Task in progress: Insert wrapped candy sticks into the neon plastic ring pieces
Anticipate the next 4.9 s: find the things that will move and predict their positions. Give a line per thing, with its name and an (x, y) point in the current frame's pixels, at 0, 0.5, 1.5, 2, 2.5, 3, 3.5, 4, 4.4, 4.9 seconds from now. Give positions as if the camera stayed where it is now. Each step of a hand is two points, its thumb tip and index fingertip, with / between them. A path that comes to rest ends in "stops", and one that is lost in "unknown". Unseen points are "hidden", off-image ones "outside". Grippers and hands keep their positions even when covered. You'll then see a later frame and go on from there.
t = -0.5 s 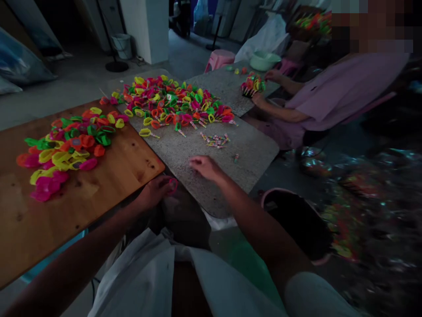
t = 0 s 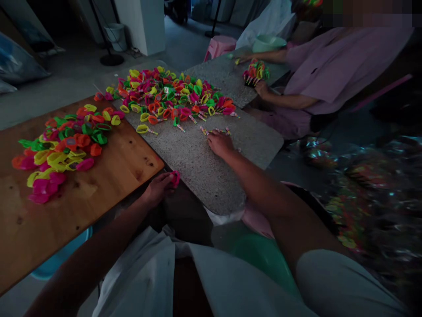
pink plastic ring piece: (175, 180) (175, 179) (179, 181) (179, 180) (178, 180) (179, 181) (178, 180) (180, 178) (183, 135) (179, 123)
wrapped candy stick: (204, 132) (204, 154) (200, 168) (189, 173) (185, 175) (184, 176) (181, 177) (188, 153) (192, 139) (187, 128)
pink plastic ring piece: (85, 164) (85, 164) (85, 164) (85, 164) (85, 164) (85, 164) (85, 164) (85, 164) (85, 164) (107, 166)
left hand: (175, 175)/(175, 175) (177, 177)/(175, 175) (180, 180)/(178, 178) (181, 181)/(179, 178) (181, 182)/(179, 179) (181, 181)/(179, 179) (180, 180)/(179, 179) (180, 178)/(178, 178) (149, 163)/(150, 157) (90, 165)/(91, 161)
right hand: (210, 140)/(208, 139) (204, 155)/(202, 156) (201, 165)/(203, 164) (190, 173)/(188, 174) (186, 176)/(184, 177) (185, 177)/(183, 178) (183, 178)/(185, 181) (185, 178)/(185, 180) (193, 142)/(194, 142) (190, 138)/(189, 137)

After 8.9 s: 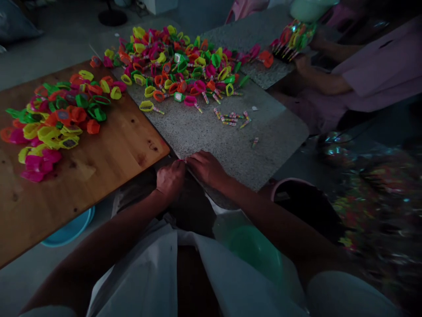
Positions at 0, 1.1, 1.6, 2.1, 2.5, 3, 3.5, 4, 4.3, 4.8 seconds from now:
pink plastic ring piece: (184, 162) (194, 107) stops
wrapped candy stick: (187, 161) (202, 111) stops
yellow plastic ring piece: hidden hidden (90, 149) (125, 152) (123, 153) (131, 159) (147, 163) (171, 182) (179, 177) (179, 164)
wrapped candy stick: hidden hidden hidden (224, 129) (214, 141) (207, 151) (201, 153) (177, 170) (185, 166) (203, 158)
left hand: (180, 169)/(183, 169) (94, 149)/(96, 140) (89, 151)/(88, 149) (124, 153)/(121, 144) (123, 157)/(120, 145) (127, 162)/(129, 158) (145, 168)/(147, 165) (167, 177)/(177, 177) (176, 180)/(189, 174) (180, 168)/(182, 167)
right hand: (188, 165)/(185, 164) (200, 113)/(202, 114) (218, 117)/(219, 117) (225, 132)/(224, 134) (215, 144)/(218, 144) (211, 153)/(212, 152) (205, 154)/(203, 155) (176, 174)/(177, 171) (183, 168)/(185, 166) (202, 158)/(203, 160)

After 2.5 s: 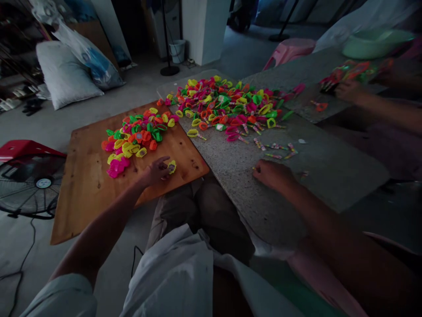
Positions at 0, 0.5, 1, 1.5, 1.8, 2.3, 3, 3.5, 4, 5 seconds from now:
yellow plastic ring piece: (171, 166) (177, 172) (192, 177) (210, 198) (218, 195) (217, 183) (217, 182) (221, 184) stops
wrapped candy stick: (255, 168) (247, 176) (240, 177) (219, 188) (226, 186) (243, 182) (245, 185) (234, 185) (233, 185) (228, 185)
left hand: (173, 169)/(170, 159) (175, 174)/(176, 171) (191, 180)/(192, 179) (207, 193)/(216, 194) (216, 197)/(229, 194) (218, 188)/(220, 187) (218, 186)/(216, 186) (224, 188)/(224, 188) (224, 189)/(224, 189) (222, 190)/(222, 192)
right hand: (255, 171)/(259, 171) (251, 179)/(252, 178) (245, 179)/(242, 179) (219, 191)/(218, 189) (224, 187)/(225, 186) (242, 182)/(242, 184) (250, 188)/(249, 189) (234, 187)/(233, 185) (232, 186)/(229, 184) (228, 187)/(226, 189)

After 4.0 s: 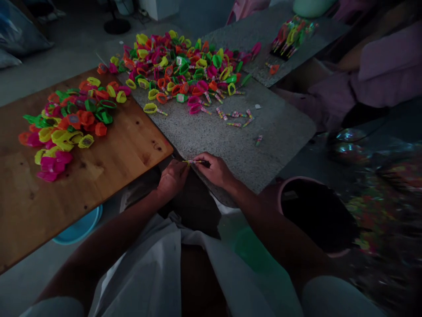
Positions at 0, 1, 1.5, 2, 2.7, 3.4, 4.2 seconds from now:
yellow plastic ring piece: (186, 162) (187, 163) (195, 132) (208, 102) stops
wrapped candy stick: (196, 162) (192, 163) (205, 134) hidden hidden hidden hidden
orange plastic ring piece: hidden hidden hidden hidden (129, 147) (160, 151) (185, 167)
wrapped candy stick: hidden hidden hidden hidden (213, 152) (202, 154) (198, 166)
left hand: (188, 167)/(189, 167) (187, 169)/(188, 171) (186, 151)/(184, 141) (107, 121)/(105, 118) (129, 146)/(129, 140) (160, 150)/(164, 149) (185, 166)/(181, 168)
right hand: (195, 163)/(193, 162) (192, 165)/(191, 167) (204, 135)/(202, 138) (250, 124)/(252, 127) (216, 154)/(216, 156) (201, 156)/(200, 154) (194, 166)/(191, 165)

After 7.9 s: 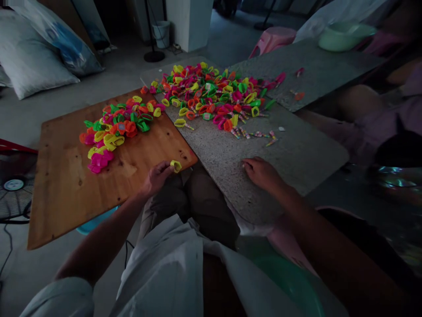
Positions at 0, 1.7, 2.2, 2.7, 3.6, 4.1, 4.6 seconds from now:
yellow plastic ring piece: (175, 166) (208, 175) (208, 175) (206, 173) (210, 121) stops
wrapped candy stick: (244, 166) (219, 177) (217, 174) (216, 173) (221, 125) stops
orange plastic ring piece: hidden hidden hidden hidden hidden (135, 136) (144, 145)
left hand: (174, 166)/(175, 168) (211, 175)/(209, 182) (208, 173)/(205, 177) (215, 176)/(206, 184) (132, 128)/(127, 121) (132, 132)/(132, 130) (143, 144)/(145, 143)
right hand: (245, 165)/(241, 162) (217, 178)/(216, 179) (216, 175)/(216, 179) (215, 173)/(215, 176) (236, 126)/(234, 126) (257, 142)/(256, 141) unknown

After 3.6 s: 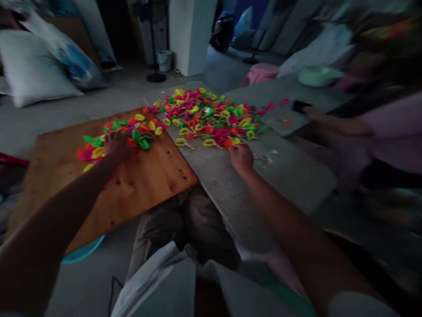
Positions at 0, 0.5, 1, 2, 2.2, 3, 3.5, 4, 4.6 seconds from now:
orange plastic ring piece: hidden (137, 153) (147, 165) (205, 199) (206, 199) (207, 196) (208, 197) (211, 196) (222, 145)
wrapped candy stick: hidden hidden hidden (227, 196) (220, 198) (217, 195) (216, 196) (217, 195) (230, 149)
left hand: (135, 145)/(130, 138) (134, 150)/(134, 147) (145, 164)/(147, 162) (209, 197)/(203, 201) (208, 197)/(202, 204) (208, 196)/(203, 202) stops
right hand: (235, 149)/(233, 148) (255, 165)/(254, 163) unknown

